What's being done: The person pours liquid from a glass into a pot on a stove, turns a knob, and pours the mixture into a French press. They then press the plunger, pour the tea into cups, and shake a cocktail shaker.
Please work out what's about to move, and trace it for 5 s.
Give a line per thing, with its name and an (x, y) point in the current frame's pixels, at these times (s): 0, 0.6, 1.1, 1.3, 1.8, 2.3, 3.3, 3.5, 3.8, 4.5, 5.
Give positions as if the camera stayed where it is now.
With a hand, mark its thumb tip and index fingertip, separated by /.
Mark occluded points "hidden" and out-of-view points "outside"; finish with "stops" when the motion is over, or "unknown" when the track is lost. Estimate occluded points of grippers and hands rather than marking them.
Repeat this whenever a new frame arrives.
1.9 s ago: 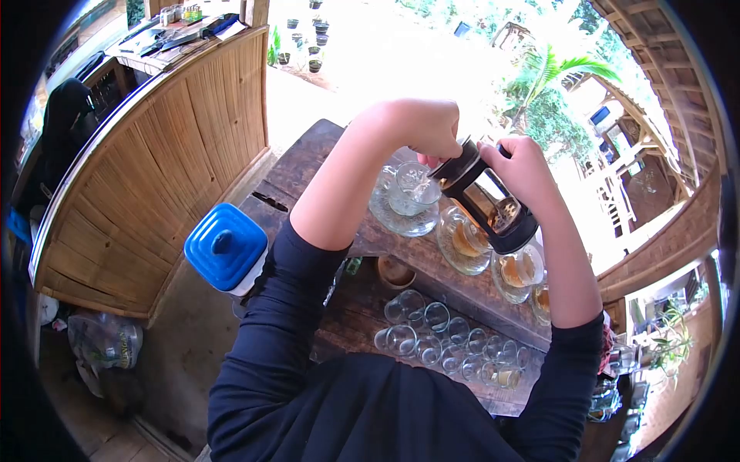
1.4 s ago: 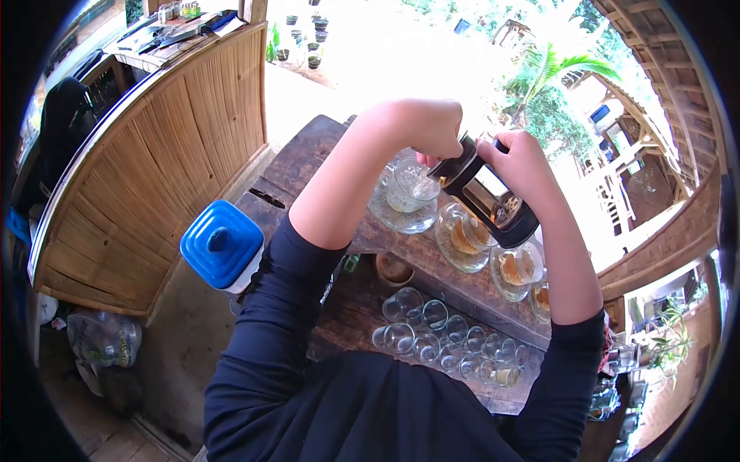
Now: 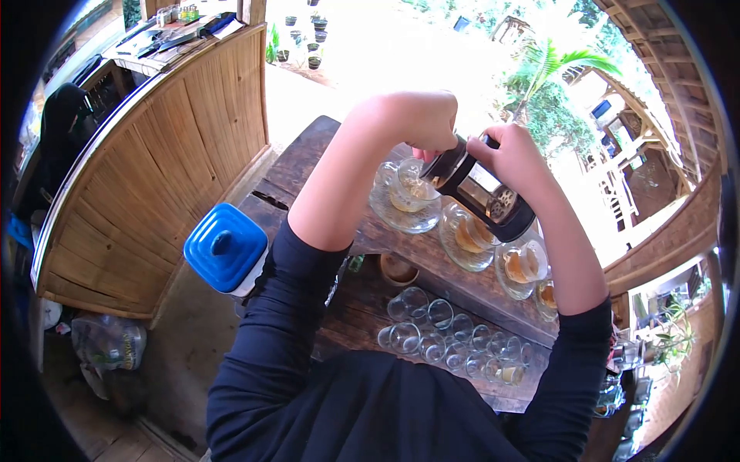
black-framed glass French press: (480, 191) (482, 187) (484, 188) (484, 185) (484, 188) (484, 189) (483, 187) (479, 190) (478, 191) (533, 222) (547, 239)
left hand: (447, 141)/(430, 153) (447, 140)/(429, 153) (449, 138)/(430, 151) (447, 136)/(429, 148) (448, 139)/(430, 150) (448, 139)/(430, 150) (448, 139)/(431, 148) (446, 140)/(429, 147) (449, 138)/(431, 145) (508, 175)/(512, 167) (516, 221)/(516, 208)
right hand: (470, 145)/(486, 156) (467, 144)/(488, 154) (464, 146)/(489, 156) (462, 146)/(488, 155) (460, 146)/(486, 152) (461, 146)/(486, 153) (457, 147)/(485, 153) (455, 150)/(483, 156) (460, 150)/(485, 158) (536, 168)/(548, 188) (543, 200)/(554, 211)

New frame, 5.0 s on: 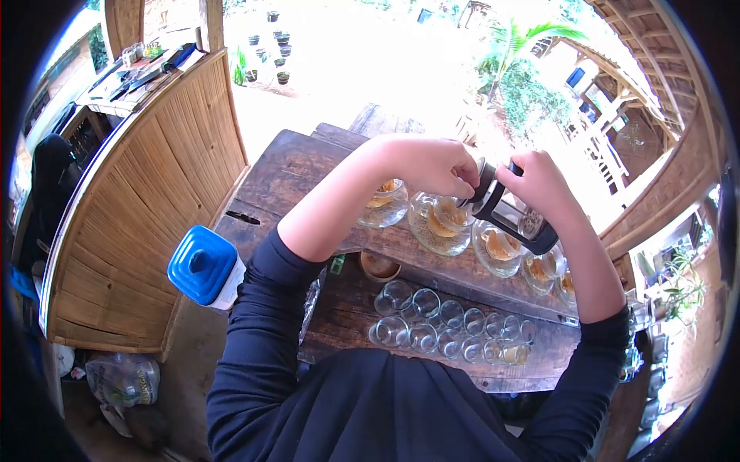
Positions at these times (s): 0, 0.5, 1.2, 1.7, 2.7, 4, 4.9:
black-framed glass French press: (511, 210) (509, 210) (508, 210) (507, 211) (529, 222) (565, 243) (595, 274)
left hand: (470, 196)/(472, 184) (467, 206)/(467, 191) (465, 211)/(463, 198) (463, 212)/(461, 199) (486, 197)/(502, 187) (509, 254)/(535, 244) (580, 241)/(604, 234)
right hand: (501, 171)/(517, 181) (497, 175)/(512, 182) (489, 182)/(506, 183) (488, 183)/(506, 183) (530, 180)/(539, 193) (554, 221)/(564, 220) (615, 242)/(609, 266)

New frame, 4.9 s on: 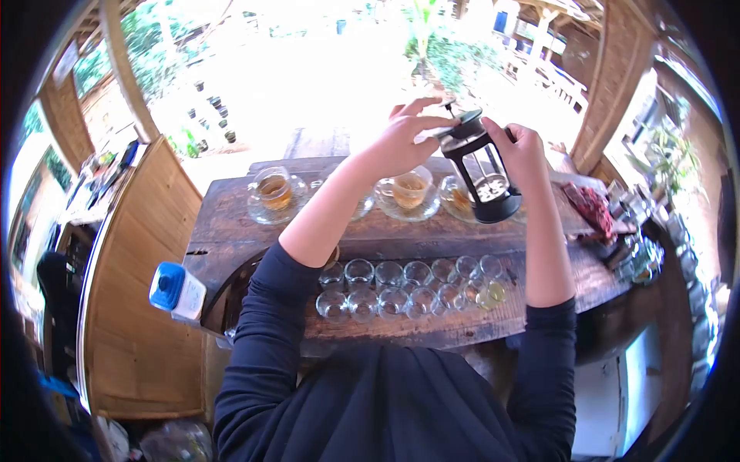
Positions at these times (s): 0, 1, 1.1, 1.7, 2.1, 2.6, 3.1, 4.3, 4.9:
black-framed glass French press: (480, 169) (610, 263) (610, 263) (609, 256) stops
stainless steel cocktail shaker: hidden (626, 248) (626, 248) (626, 248) (626, 248) (628, 246) (641, 237) (559, 295) (514, 332)
left hand: (430, 145)/(458, 125) (616, 259)/(628, 248) (617, 262)/(626, 250) (619, 261)/(623, 247) (618, 260)/(623, 244) (618, 260)/(623, 244) (620, 259)/(624, 243) (559, 323)/(548, 279) (520, 356)/(499, 325)
right hand: (483, 126)/(502, 155) (632, 266)/(625, 273) (629, 268)/(622, 276) (624, 263)/(619, 268) (645, 243)/(649, 244) (633, 235)/(641, 234) (649, 227)/(654, 224) (617, 307)/(617, 275) (571, 336)/(573, 320)

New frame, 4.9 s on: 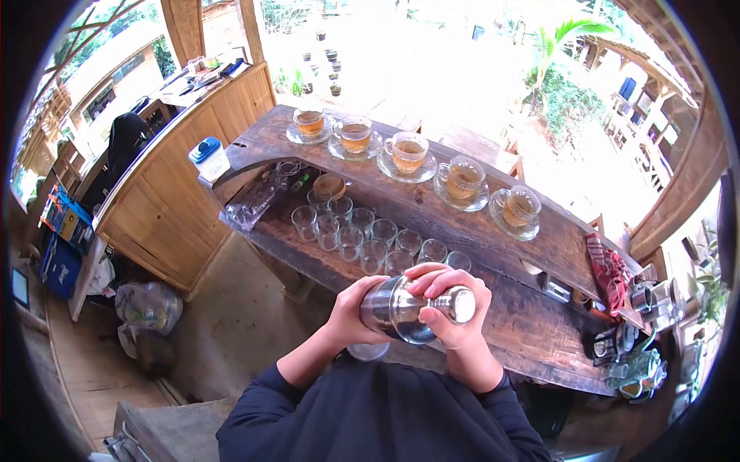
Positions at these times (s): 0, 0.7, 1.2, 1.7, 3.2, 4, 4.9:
stainless steel cocktail shaker: (412, 308) (474, 336) (420, 390) (350, 380) (411, 312) (419, 290) (516, 272)
left hand: (399, 334)/(389, 279) (470, 364)/(449, 322) (405, 417)/(382, 377) (366, 413)/(321, 373) (363, 357)/(357, 294) (407, 324)/(379, 273) (469, 249)/(523, 208)
right hand: (418, 312)/(430, 294) (518, 361)/(523, 341) (493, 459)/(494, 434) (374, 418)/(382, 408) (473, 392)/(472, 318) (457, 317)/(458, 280) (535, 381)/(600, 315)

